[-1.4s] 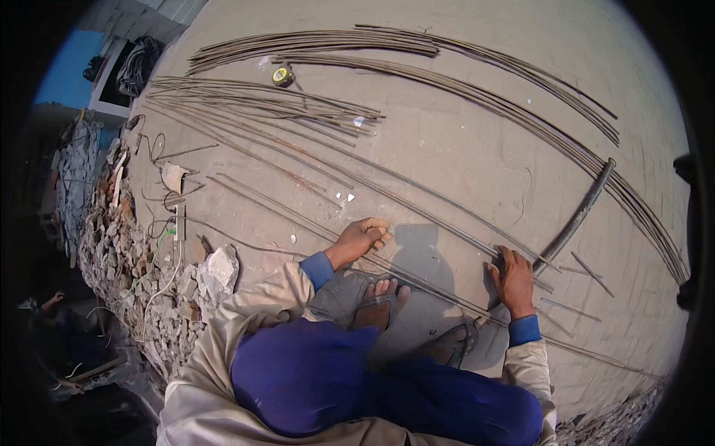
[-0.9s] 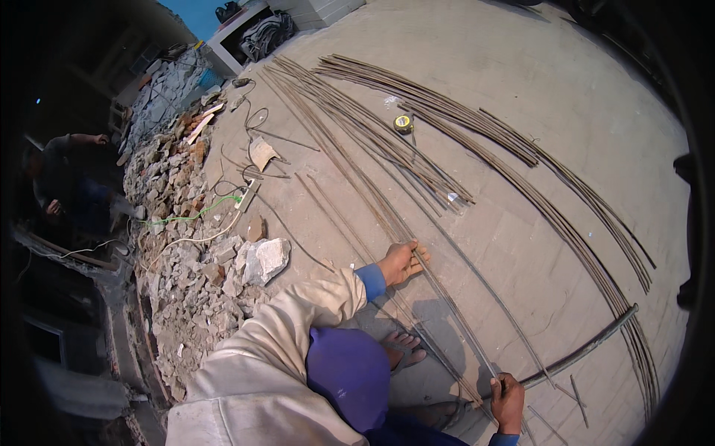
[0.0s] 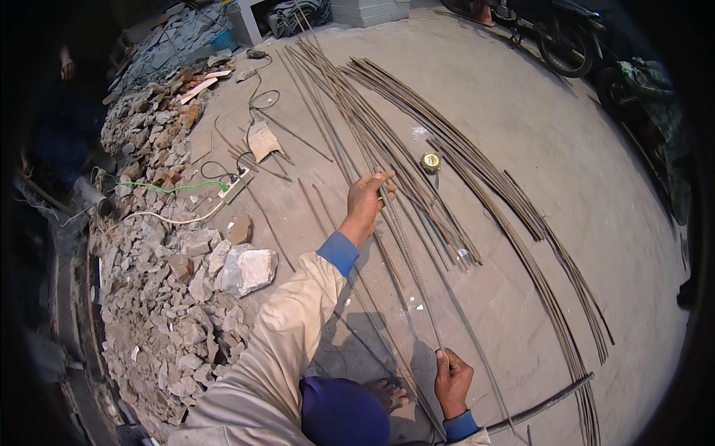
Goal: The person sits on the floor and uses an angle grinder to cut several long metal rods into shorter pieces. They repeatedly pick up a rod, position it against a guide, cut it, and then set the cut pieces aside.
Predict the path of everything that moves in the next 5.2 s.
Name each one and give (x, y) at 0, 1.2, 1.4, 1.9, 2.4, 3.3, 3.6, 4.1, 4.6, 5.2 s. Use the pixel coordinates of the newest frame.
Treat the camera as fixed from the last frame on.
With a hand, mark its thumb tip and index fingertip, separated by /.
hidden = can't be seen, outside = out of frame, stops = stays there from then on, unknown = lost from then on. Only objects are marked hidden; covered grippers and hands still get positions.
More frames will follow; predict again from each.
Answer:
yellow and grey tape measure: (430, 163) (430, 163) (430, 163) (430, 163) (430, 163) (430, 163) (430, 163) (431, 163) (518, 253) (486, 232)
pair of cut steel rods: (372, 178) (395, 184) (395, 184) (395, 184) (395, 184) (395, 184) (395, 184) hidden hidden hidden
short brown steel rod: hidden hidden hidden hidden hidden hidden hidden hidden (417, 173) (399, 146)
left hand: (378, 174)/(385, 171) (326, 232)/(313, 226) (327, 233)/(313, 226) (328, 232)/(314, 225) (333, 237)/(317, 228) stops
right hand: (442, 352)/(441, 363) (409, 279)/(414, 272) (394, 312)/(402, 302) (380, 276)/(392, 267) (383, 280)/(397, 265) (394, 266)/(398, 265) (457, 221)/(462, 220) (441, 186)/(446, 191) (524, 275)/(531, 272) (457, 231)/(466, 230)

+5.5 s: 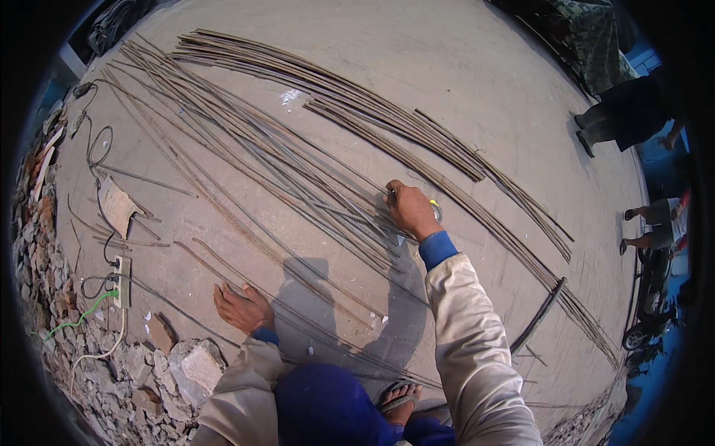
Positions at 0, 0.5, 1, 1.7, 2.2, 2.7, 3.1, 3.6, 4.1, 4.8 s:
yellow and grey tape measure: (433, 211) (433, 211) (433, 211) (421, 209) (460, 236) stops
short brown steel rod: (285, 134) (288, 122) (312, 99) (313, 112) (313, 112) (313, 112) hidden hidden hidden hidden
short brown steel rod: hidden hidden hidden hidden hidden (266, 141) (278, 124) (260, 112) (279, 117) (301, 120)
right hand: (389, 198)/(392, 192) (396, 196)/(393, 185) (422, 164)/(422, 153) (417, 217)/(427, 197) (362, 245)/(367, 239) (286, 282)/(293, 273) (370, 197)/(373, 196) (359, 199)/(364, 198) (375, 191)/(384, 188) (384, 182)/(395, 164)

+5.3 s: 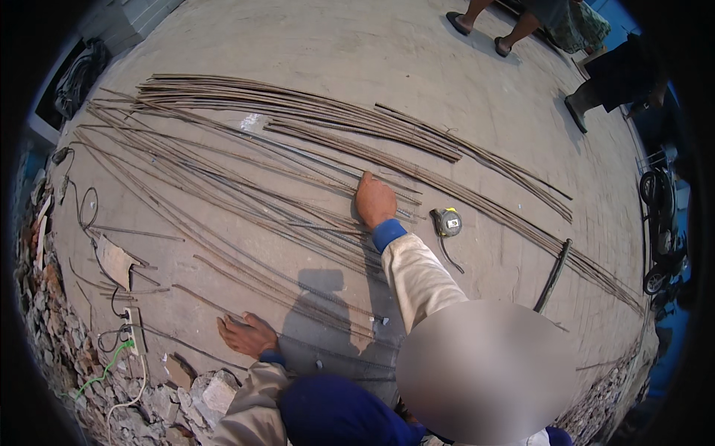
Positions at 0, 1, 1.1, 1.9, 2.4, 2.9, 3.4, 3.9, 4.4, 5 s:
short dark steel rod: hidden hidden hidden (225, 182) (241, 180) (240, 172) (253, 159) (251, 162) (251, 162) hidden
short bent steel rod: hidden hidden hidden hidden (251, 225) (251, 225) (251, 225) (251, 225) (251, 225) (250, 206)
right hand: (367, 186)/(370, 181) (348, 225)/(356, 207) (346, 234)/(355, 219) (340, 249)/(357, 246) (335, 220)/(343, 216) (342, 209)/(343, 208) (352, 198)/(354, 190) (350, 209)/(347, 198) (348, 203)/(352, 187) (321, 253)/(329, 247)

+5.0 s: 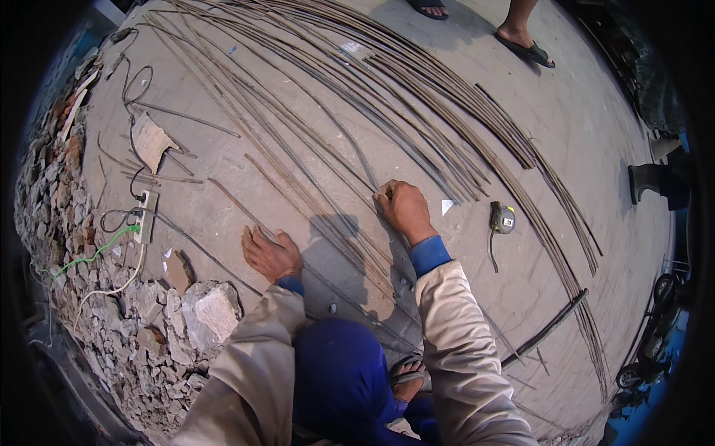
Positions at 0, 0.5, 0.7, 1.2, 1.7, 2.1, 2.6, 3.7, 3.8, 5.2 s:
short rusty steel rod: hidden hidden hidden hidden (293, 187) (293, 187) (293, 187) (293, 187) (293, 187) (301, 152)
short bent steel rod: (335, 123) (366, 107) (366, 90) (375, 92) (383, 97) stops
right hand: (378, 198)/(387, 195) (433, 148)/(432, 143) (432, 150)/(431, 139) (420, 157)/(425, 136) (408, 230)/(415, 216) (408, 233)/(408, 228) (376, 241)/(381, 230) (384, 240)/(381, 229) (376, 244)/(375, 233) (363, 227)/(370, 223)

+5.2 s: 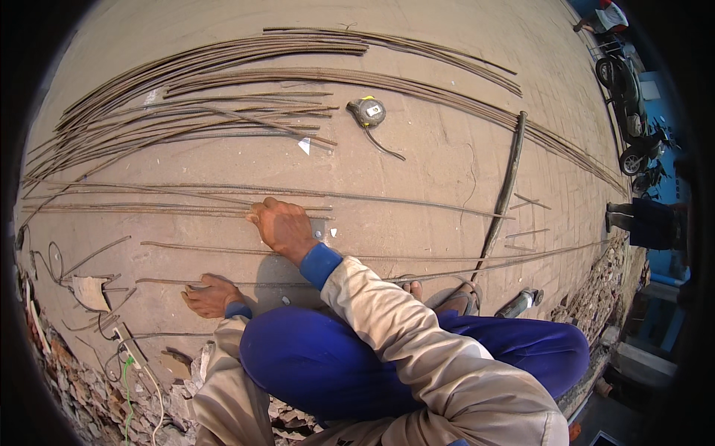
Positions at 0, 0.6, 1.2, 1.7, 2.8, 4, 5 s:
long grey steel rod: (313, 193) (313, 193) (313, 193) (313, 193) (313, 193) (318, 192) (327, 180)
pair of long rusty steel rods: (374, 268) (374, 268) (374, 268) (374, 268) (374, 268) (369, 284) (377, 282)
left hand: (201, 276)/(185, 290) (208, 276)/(190, 287) (202, 273)/(185, 286) (189, 274)/(175, 292) (324, 298)/(329, 256) (346, 260)/(325, 263) (255, 206)/(247, 217)
right hand: (249, 221)/(256, 213) (259, 214)/(263, 205) (411, 237)/(407, 230) (499, 273)/(499, 267) (481, 235)/(481, 231) (453, 218)/(453, 203) (469, 191)/(467, 185)

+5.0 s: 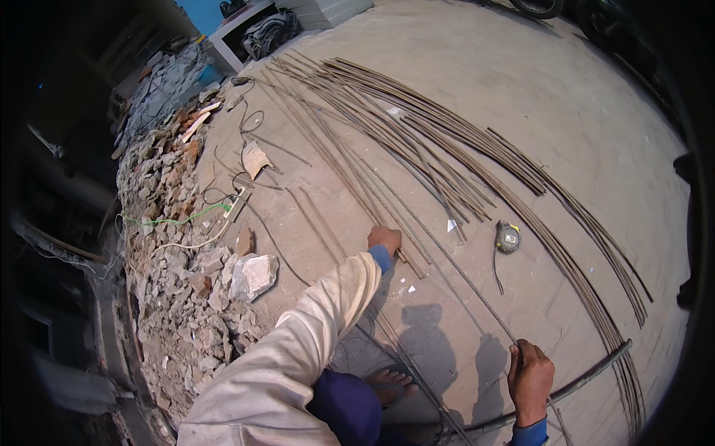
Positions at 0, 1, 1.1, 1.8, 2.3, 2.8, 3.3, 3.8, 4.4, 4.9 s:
long grey steel rod: (436, 243) (415, 270) (411, 270) (398, 282) (406, 283) stops
pair of long rusty steel rods: (397, 346) (397, 346) (397, 346) (392, 344) (390, 342) (390, 336) (389, 332) (407, 318) (437, 310) (433, 319)
left hand: (393, 234)/(382, 237) (432, 259)/(427, 242) (422, 280)/(411, 265) (383, 323)/(386, 306) (343, 263)/(341, 268) (335, 250)/(347, 251) (337, 247)/(346, 249) (352, 225)/(362, 226) (393, 256)/(391, 263) (398, 268)/(398, 273)
right hand: (517, 347)/(521, 342) (488, 393)/(489, 399) (495, 404)/(496, 410) (466, 379)/(470, 378) (437, 400)/(438, 401) (436, 394)/(438, 395) (433, 386)/(433, 386) (458, 401)/(462, 406) (485, 387)/(490, 397) (483, 384)/(486, 392)

